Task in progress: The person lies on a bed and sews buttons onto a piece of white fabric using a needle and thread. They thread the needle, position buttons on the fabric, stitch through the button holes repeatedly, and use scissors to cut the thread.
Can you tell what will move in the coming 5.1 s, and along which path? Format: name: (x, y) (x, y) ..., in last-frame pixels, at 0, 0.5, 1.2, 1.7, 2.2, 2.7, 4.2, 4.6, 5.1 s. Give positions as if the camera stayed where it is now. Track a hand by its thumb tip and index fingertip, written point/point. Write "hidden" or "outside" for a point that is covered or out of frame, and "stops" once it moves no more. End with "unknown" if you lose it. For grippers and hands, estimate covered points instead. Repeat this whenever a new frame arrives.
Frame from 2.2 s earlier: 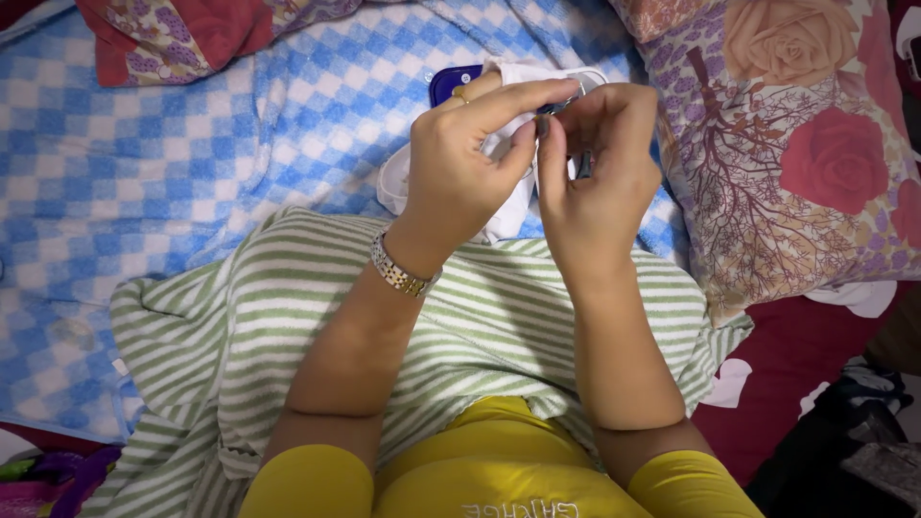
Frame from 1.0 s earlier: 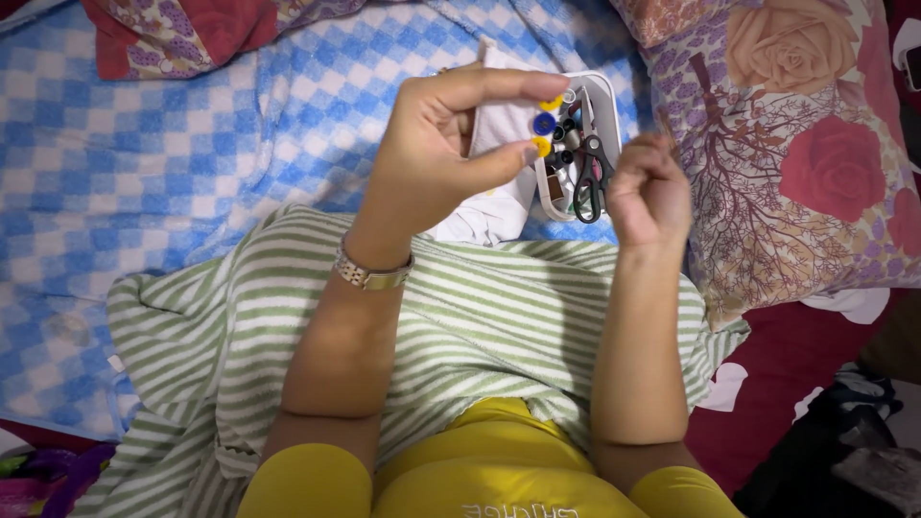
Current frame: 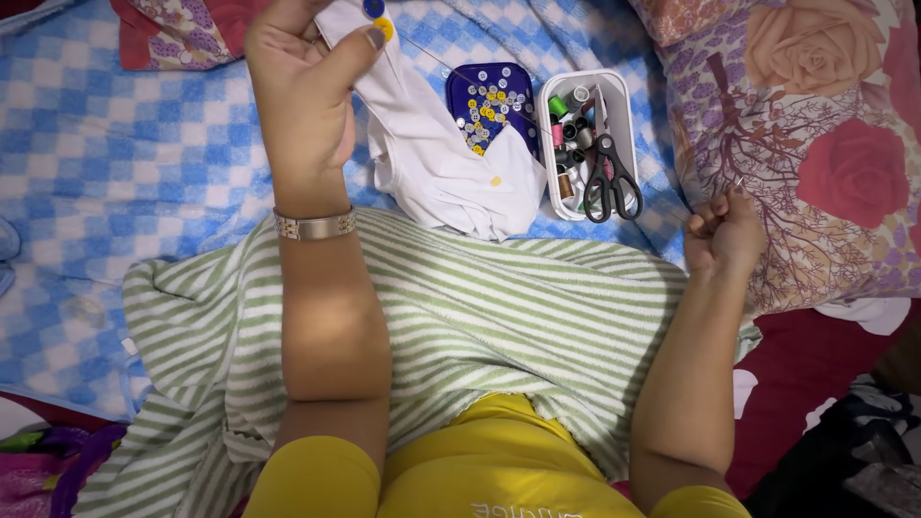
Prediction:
white fabric with sewn-on buttons: (435, 151) (477, 162) (533, 163) (536, 167) (531, 167) (544, 166) (498, 164) (460, 163) (442, 158)
sewing needle with dark thread: (724, 190) (667, 160) hidden hidden (590, 191) hidden (632, 239) (657, 339) (688, 337)
left hand: (376, 44)/outside (492, 115)/(497, 38) (557, 206)/(581, 137) (568, 206)/(594, 135) (561, 200)/(584, 147) (566, 200)/(594, 152) (513, 106)/(522, 51) (438, 44)/(433, 0) (405, 22)/outside
right hand: (740, 186)/(733, 192) (677, 163)/(682, 152) (592, 168)/(593, 173) (593, 175)/(593, 179) (594, 187)/(593, 186) (596, 199)/(589, 186) (707, 280)/(699, 261) (679, 356)/(679, 341) (703, 370)/(701, 358)

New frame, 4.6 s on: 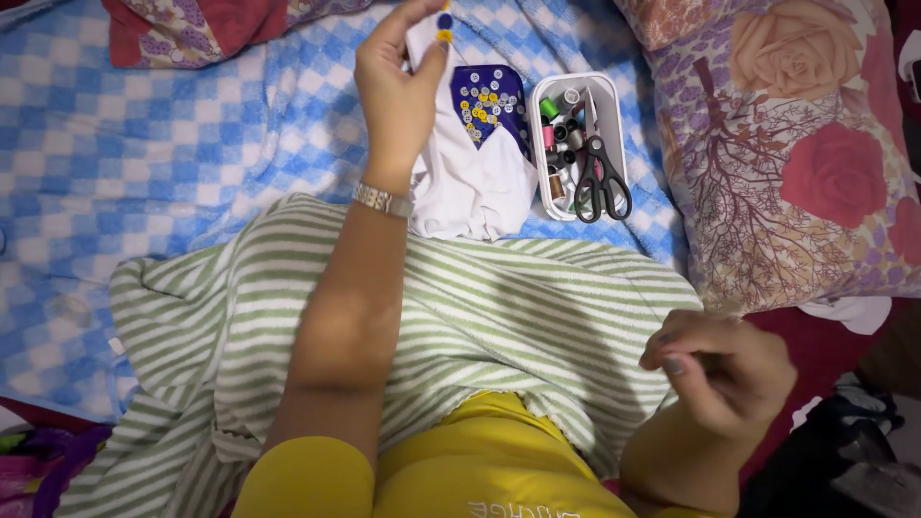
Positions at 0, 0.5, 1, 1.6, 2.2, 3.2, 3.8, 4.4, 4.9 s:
white fabric with sewn-on buttons: (460, 161) (441, 157) (433, 156) (427, 153) (500, 167) (503, 129) (519, 140) (523, 151) (516, 141)
sewing needle with dark thread: (655, 338) (685, 337) (689, 334) (689, 341) (587, 168) (555, 131) (568, 127) (566, 182) (560, 164)
left hand: (441, 41)/outside (407, 19)/outside (398, 11)/outside (377, 3)/outside (526, 116)/(532, 46) (532, 128)/(556, 75) (535, 144)/(575, 98) (540, 171)/(578, 129) (529, 146)/(572, 105)
right hand: (676, 355)/(677, 340) (699, 369)/(697, 357) (704, 350)/(703, 340) (703, 358)/(702, 347) (598, 185)/(596, 168) (571, 158)/(570, 128) (571, 134)/(597, 108) (589, 159)/(554, 135) (576, 150)/(559, 148)

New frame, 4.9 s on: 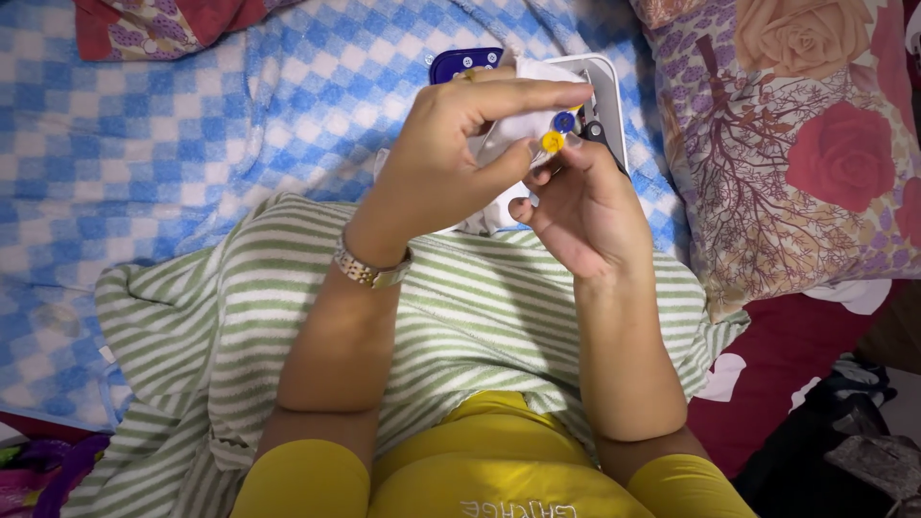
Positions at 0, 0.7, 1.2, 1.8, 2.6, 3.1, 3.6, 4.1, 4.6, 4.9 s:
white fabric with sewn-on buttons: (512, 137) (499, 178) (440, 180) (427, 179) (509, 147) (521, 170) (500, 142) (526, 174) stops
sewing needle with dark thread: (558, 155) hidden hidden hidden (603, 127) (577, 207) (610, 158) (572, 218) (609, 124) (600, 130)
left hand: (526, 141)/(573, 97) (529, 122)/(561, 95) (448, 67)/(479, 27) (459, 83)/(469, 28) (540, 170)/(566, 119) (542, 205)/(567, 152) (527, 174)/(546, 117) (545, 205)/(575, 153) (541, 187)/(567, 134) (543, 190)/(572, 147)
right hand: (575, 140)/(557, 139) (581, 120)/(570, 116) (684, 52)/(684, 56) (712, 102)/(720, 97) (618, 115)/(610, 121) (592, 182)/(583, 172) (637, 155)/(629, 175) (582, 202)/(594, 203) (628, 112)/(629, 128) (612, 120)/(614, 129)

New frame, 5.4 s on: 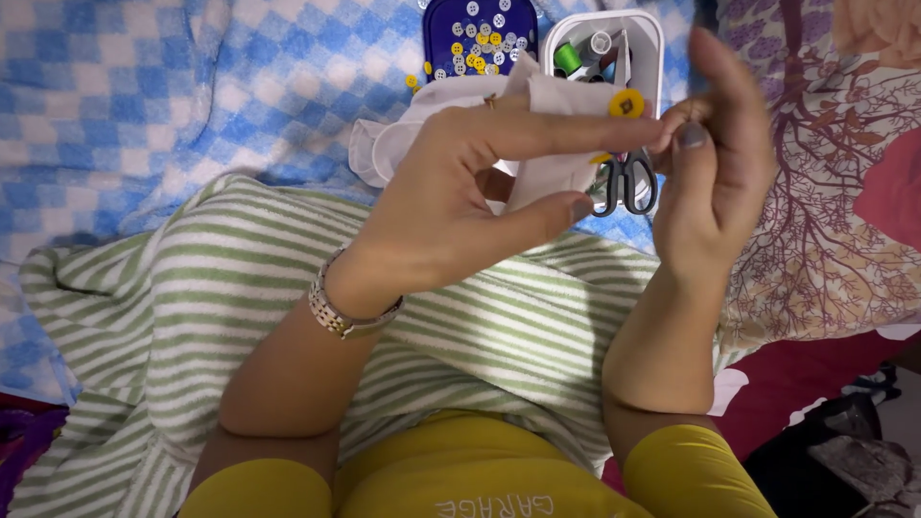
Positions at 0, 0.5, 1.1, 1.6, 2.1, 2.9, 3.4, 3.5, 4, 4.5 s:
white fabric with sewn-on buttons: (547, 173) (544, 163) (557, 180) (565, 183) (558, 176) (556, 175) (556, 165) (555, 165) (549, 159) (537, 155)
sewing needle with dark thread: (668, 129) (632, 155) hidden hidden hidden hidden hidden hidden hidden hidden
left hand: (576, 206)/(626, 143) (587, 189)/(626, 130) (595, 210)/(638, 156) (614, 211)/(634, 177) (610, 208)/(623, 173) (611, 211)/(622, 170) (598, 198)/(611, 167) (595, 194)/(612, 168) (600, 187)/(611, 164) (587, 183)/(602, 157)
right hand: (683, 130)/(704, 72) (635, 150)/(647, 149) (639, 158)/(650, 153) (630, 177)/(648, 166) (627, 174)/(643, 164) (626, 171)/(639, 160) (624, 164)/(633, 153) (627, 164)/(633, 153) (624, 179)/(630, 152) (609, 171)/(619, 158)

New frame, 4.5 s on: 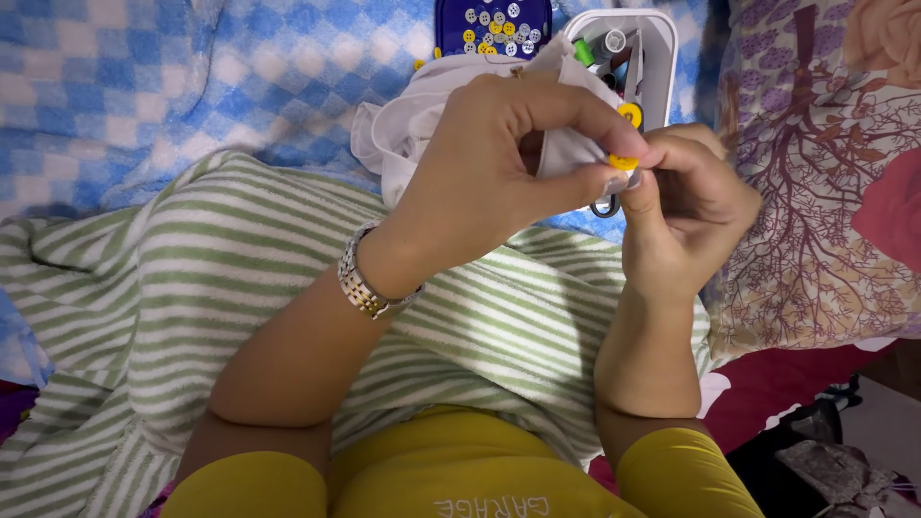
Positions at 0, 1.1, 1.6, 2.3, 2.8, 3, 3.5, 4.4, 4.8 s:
white fabric with sewn-on buttons: (564, 150) (580, 164) (582, 168) (578, 155) (582, 161) (581, 158) (567, 140) (578, 164) (578, 168)
left hand: (614, 181)/(631, 155) (630, 204)/(645, 173) (633, 208)/(649, 177) (618, 197)/(633, 168) (624, 192)/(646, 167) (633, 196)/(648, 165) (614, 174)/(635, 139) (622, 204)/(648, 171) (611, 206)/(643, 175)
right hand: (627, 171)/(636, 158) (651, 159)/(659, 155) (644, 181)/(655, 160) (644, 174)/(651, 167) (647, 172)/(653, 157) (646, 182)/(653, 157) (688, 151)/(704, 145) (636, 167)/(652, 163) (633, 170)/(649, 160)

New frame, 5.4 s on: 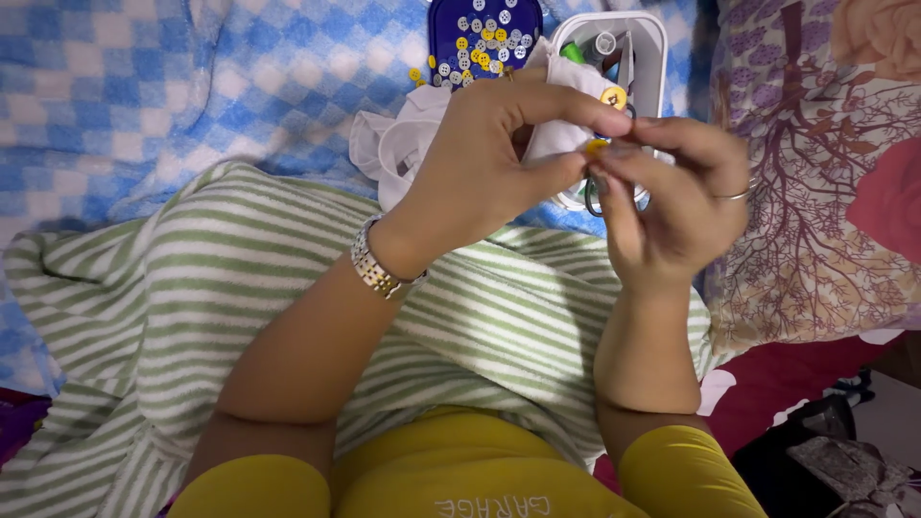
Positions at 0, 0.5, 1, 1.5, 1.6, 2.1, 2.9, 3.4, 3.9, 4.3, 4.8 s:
white fabric with sewn-on buttons: (550, 140) (501, 167) (498, 164) (488, 212) (423, 144) (407, 155) (490, 181) (459, 156) (456, 165) (479, 175) (475, 183)
sewing needle with dark thread: (593, 165) (574, 239) (685, 268) (756, 237) (722, 233) (716, 228) (711, 351) (579, 355) (570, 339) (541, 95) (553, 92)
left hand: (581, 165)/(619, 123) (540, 82)/(557, 54) (552, 96)/(569, 76) (608, 151)/(634, 127) (613, 187)/(634, 168) (634, 194)/(618, 188) (576, 48)/(620, 1) outside outside (530, 64)/(564, 18) (559, 58)/outside
right hand: (596, 157)/(618, 155) (584, 241)/(589, 247) (724, 292)/(743, 287) (827, 271)/(825, 273) (817, 264)/(810, 262) (782, 237)/(789, 234) (793, 383)/(778, 375) (613, 398)/(600, 387) (575, 355)/(573, 355) (524, 118)/(554, 72) (530, 101)/(539, 101)

